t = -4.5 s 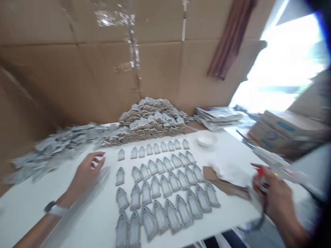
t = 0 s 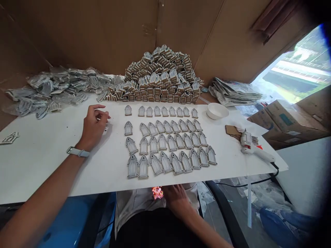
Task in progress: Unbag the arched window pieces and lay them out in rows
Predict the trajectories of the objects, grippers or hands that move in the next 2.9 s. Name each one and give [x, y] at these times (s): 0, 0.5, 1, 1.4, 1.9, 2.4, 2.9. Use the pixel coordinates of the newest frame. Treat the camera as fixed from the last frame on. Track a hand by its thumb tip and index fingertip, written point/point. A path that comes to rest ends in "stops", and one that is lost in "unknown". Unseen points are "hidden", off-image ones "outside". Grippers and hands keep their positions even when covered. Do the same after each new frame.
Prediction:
right hand: [167, 192]/[159, 183] [165, 186]/[160, 179] [166, 185]/[160, 178] [168, 187]/[162, 179] [167, 187]/[161, 178] [166, 187]/[161, 180] [169, 186]/[160, 177]

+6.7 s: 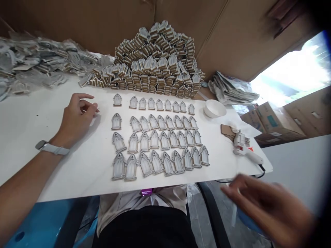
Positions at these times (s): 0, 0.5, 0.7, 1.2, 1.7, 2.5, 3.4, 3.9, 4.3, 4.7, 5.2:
stack of arched window pieces: [205, 156] [204, 156] [205, 156] [198, 158] stops
right hand: [221, 195]/[229, 206] [206, 166]/[200, 148] [206, 166]/[200, 151] [205, 165]/[193, 151] [202, 167]/[191, 149] [159, 219]/[150, 199] [157, 191]/[152, 186] [157, 200]/[154, 184] [155, 229]/[151, 207] [206, 171]/[201, 151] [204, 171]/[194, 149]

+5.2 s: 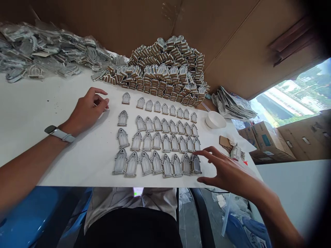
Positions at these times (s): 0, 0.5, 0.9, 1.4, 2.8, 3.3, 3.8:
stack of arched window pieces: [196, 164] [196, 163] [195, 164] [190, 165] [178, 168] hidden hidden
left hand: [108, 100]/[107, 95] [107, 101]/[106, 95] [108, 101]/[107, 96] [109, 101]/[107, 96] [107, 102]/[107, 100] [106, 104]/[109, 105] [107, 107]/[111, 108]
right hand: [200, 177]/[194, 154] [198, 173]/[191, 156] [201, 171]/[192, 156] [195, 172]/[184, 157] [186, 176]/[171, 163] unknown

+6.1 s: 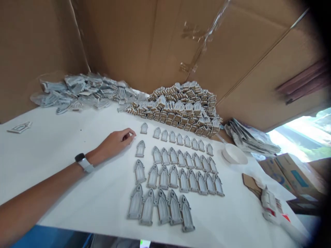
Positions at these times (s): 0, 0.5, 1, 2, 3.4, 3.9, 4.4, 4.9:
stack of arched window pieces: [187, 214] [187, 214] [187, 214] [180, 210] [166, 209] [167, 210] stops
left hand: [134, 136]/[134, 137] [135, 136]/[135, 136] [136, 137]/[136, 137] [136, 138]/[136, 138] [134, 140]/[136, 140] [137, 146]/[137, 148] stops

